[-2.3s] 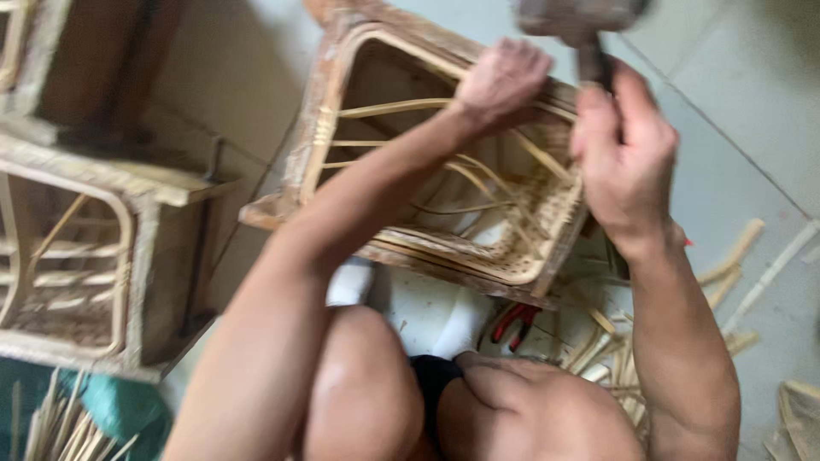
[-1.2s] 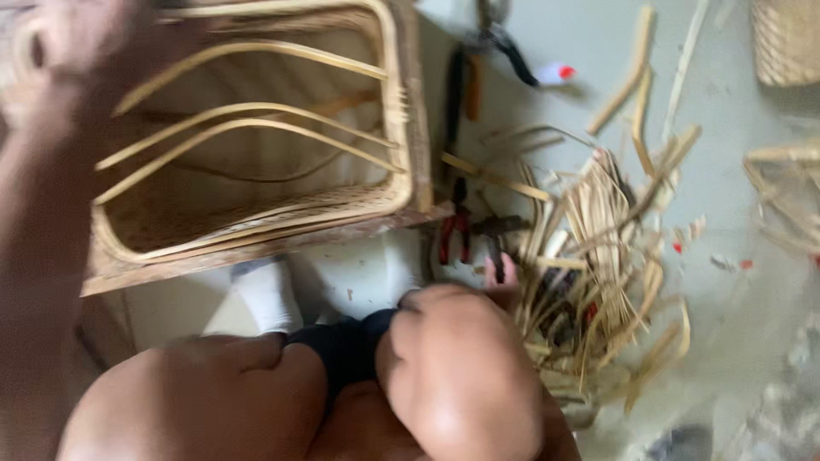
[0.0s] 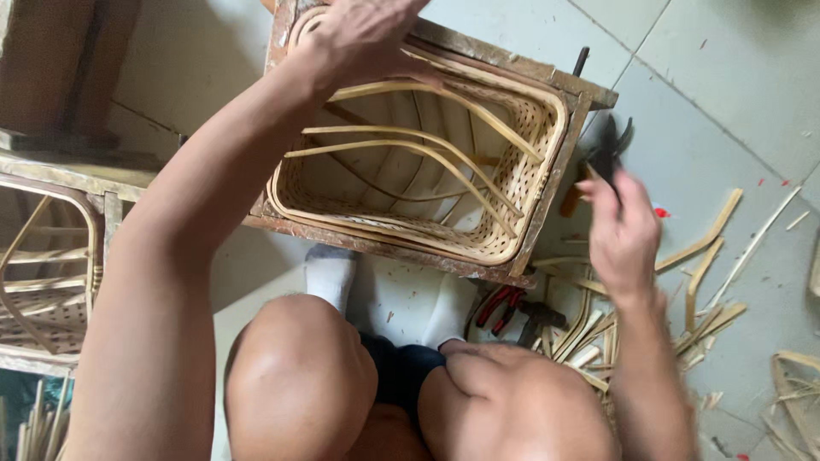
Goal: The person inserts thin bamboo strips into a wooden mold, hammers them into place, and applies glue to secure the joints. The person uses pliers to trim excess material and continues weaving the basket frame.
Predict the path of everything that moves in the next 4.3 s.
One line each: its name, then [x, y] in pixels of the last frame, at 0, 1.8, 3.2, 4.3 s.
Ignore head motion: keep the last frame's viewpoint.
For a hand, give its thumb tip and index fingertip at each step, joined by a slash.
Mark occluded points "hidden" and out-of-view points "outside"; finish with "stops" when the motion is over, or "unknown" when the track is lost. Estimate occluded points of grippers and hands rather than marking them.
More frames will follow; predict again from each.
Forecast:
knife with dark blade: [602, 166] [609, 307] hidden hidden
bent bamboo strip: hidden hidden [585, 308] [606, 251]
right hand: [605, 184]/[598, 183] [590, 320]/[598, 311] [597, 299]/[599, 300] [628, 218]/[662, 195]

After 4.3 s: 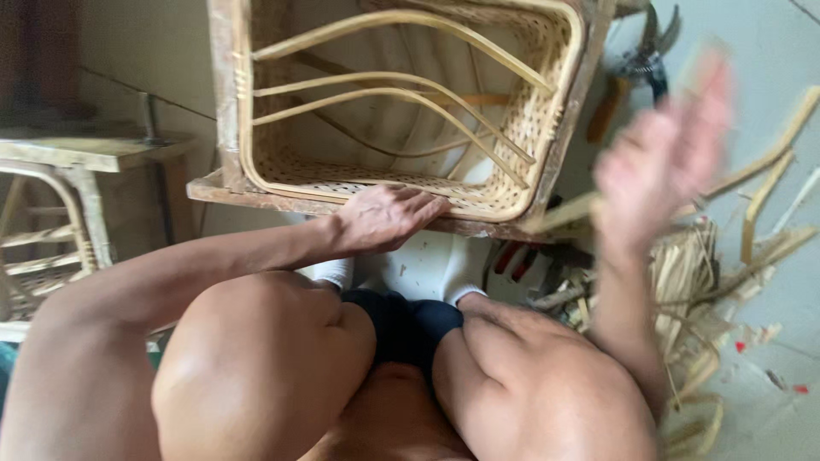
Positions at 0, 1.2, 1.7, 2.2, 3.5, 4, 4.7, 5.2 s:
wooden mold with woven basket: [397, 102] [403, 90] [386, 105] [372, 119] [392, 109] [392, 101] [392, 92] [359, 93]
bent bamboo strip: [628, 173] [541, 90] [535, 133] [555, 113] stops
bent bamboo strip: hidden hidden hidden hidden [474, 116] [469, 120] [476, 88] [467, 85]
left hand: [417, 220]/[441, 194] [490, 46]/outside unknown
right hand: [666, 122]/[720, 80] [534, 31]/outside [528, 39]/[537, 9] [564, 79]/[559, 59] [483, 67]/[493, 31] [474, 66]/[482, 30] [455, 44]/[462, 7] [426, 84]/[456, 18]

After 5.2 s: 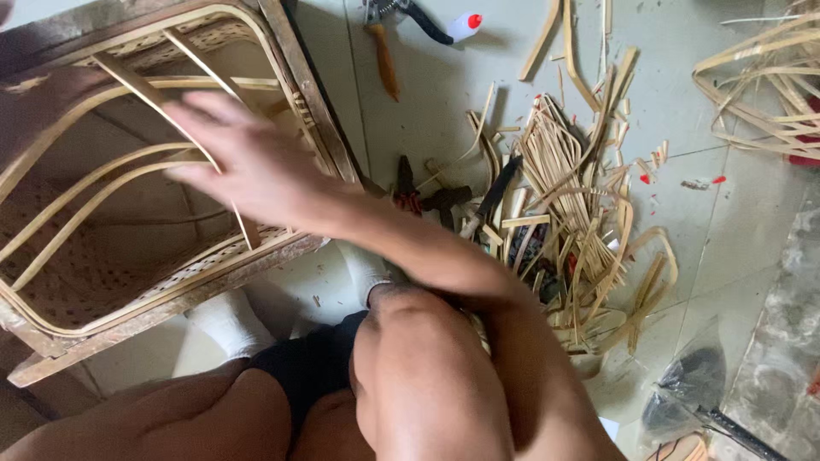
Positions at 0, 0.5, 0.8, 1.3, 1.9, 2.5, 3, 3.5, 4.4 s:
wooden mold with woven basket: [160, 179] [193, 185] [216, 186] [224, 165] [214, 160] [223, 153] [199, 162] [153, 155] [189, 161]
bent bamboo strip: [199, 141] [229, 119] stops
bent bamboo strip: [543, 36] [560, 61] [576, 67] [257, 185] [209, 179] [234, 146] [206, 156] [190, 161] [190, 161]
left hand: [127, 94]/[116, 43] [93, 97]/[88, 99] [80, 107]/[43, 85] [264, 297]/[246, 256] [251, 293]/[237, 258] [177, 84]/[166, 37] [117, 102]/[134, 49] [158, 319]/[133, 275] [217, 299]/[190, 279]
right hand: [176, 154]/[157, 87] [563, 94]/[557, 55] [558, 47]/[554, 45] [220, 83]/[191, 67] [142, 92]/[116, 56] [169, 89]/[155, 55] [145, 113]/[141, 73] [441, 161]/[443, 150] [519, 75]/[515, 76]

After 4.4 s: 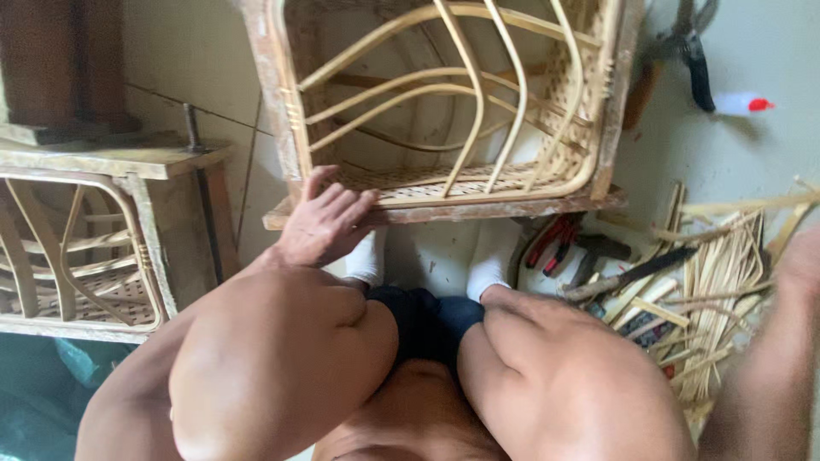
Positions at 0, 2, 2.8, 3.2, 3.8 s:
wooden mold with woven basket: [442, 90] hidden [416, 80] [422, 63] [422, 80]
bent bamboo strip: hidden [424, 38] [418, 80] stops
thin curved bamboo strip: hidden hidden hidden [672, 178] [659, 151]
right hand: [785, 166]/[775, 164] outside/[440, 14] [641, 205]/[636, 204] [658, 205]/[662, 199] [673, 190]/[677, 189]

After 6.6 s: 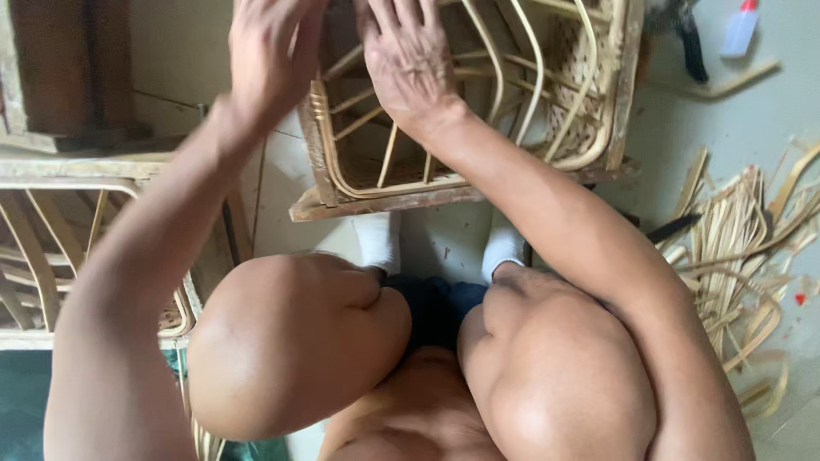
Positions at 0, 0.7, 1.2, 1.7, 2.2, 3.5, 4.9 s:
hammer: [592, 229] [592, 229] [592, 229] [640, 256] [472, 246] [283, 183] [180, 22]
wooden mold with woven basket: [468, 83] [430, 88] [424, 83] [424, 102] [438, 105] [442, 77] [404, 80]
knife with dark blade: [669, 230] [669, 230] [711, 230] [695, 234] hidden hidden hidden
bent bamboo strip: [395, 109] [357, 96] stops
left hand: [315, 46]/[328, 25] [354, 234]/[381, 203] [355, 231]/[378, 206] [359, 233]/[385, 208] [342, 232]/[363, 211] [277, 198]/[265, 174] [315, 192]/[256, 154]
right hand: [371, 31]/outside [658, 230]/[654, 241] [637, 240]/[642, 240] [600, 269]/[608, 264] [498, 251]/[482, 227] [320, 205]/[306, 173] [182, 60]/[205, 50]

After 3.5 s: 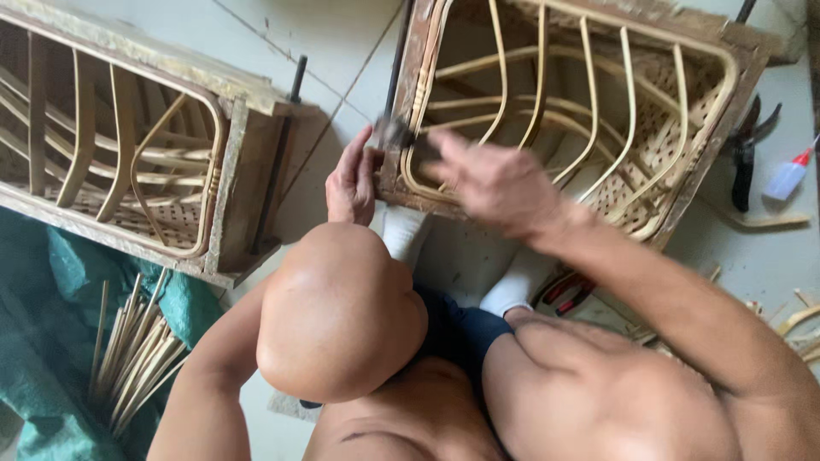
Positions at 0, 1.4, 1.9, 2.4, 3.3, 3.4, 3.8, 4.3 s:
hammer: [413, 141] outside outside outside [761, 69] [711, 53] [778, 110] [690, 247]
wooden mold with woven basket: [570, 115] [550, 101] [538, 106] [536, 121] [514, 120] [518, 124] stops
left hand: [367, 158]/[367, 132] [410, 166]/[372, 111] [413, 157]/[373, 119] [407, 152]/[376, 126] [392, 128]/[369, 98] [388, 127]/[367, 96] [386, 130]/[366, 101] [400, 125]/[379, 88]
right hand: [436, 174]/[435, 142] outside outside [458, 7]/outside [745, 119]/[719, 126] [713, 102]/[689, 105] [775, 153]/[758, 149] [679, 284]/[669, 272]

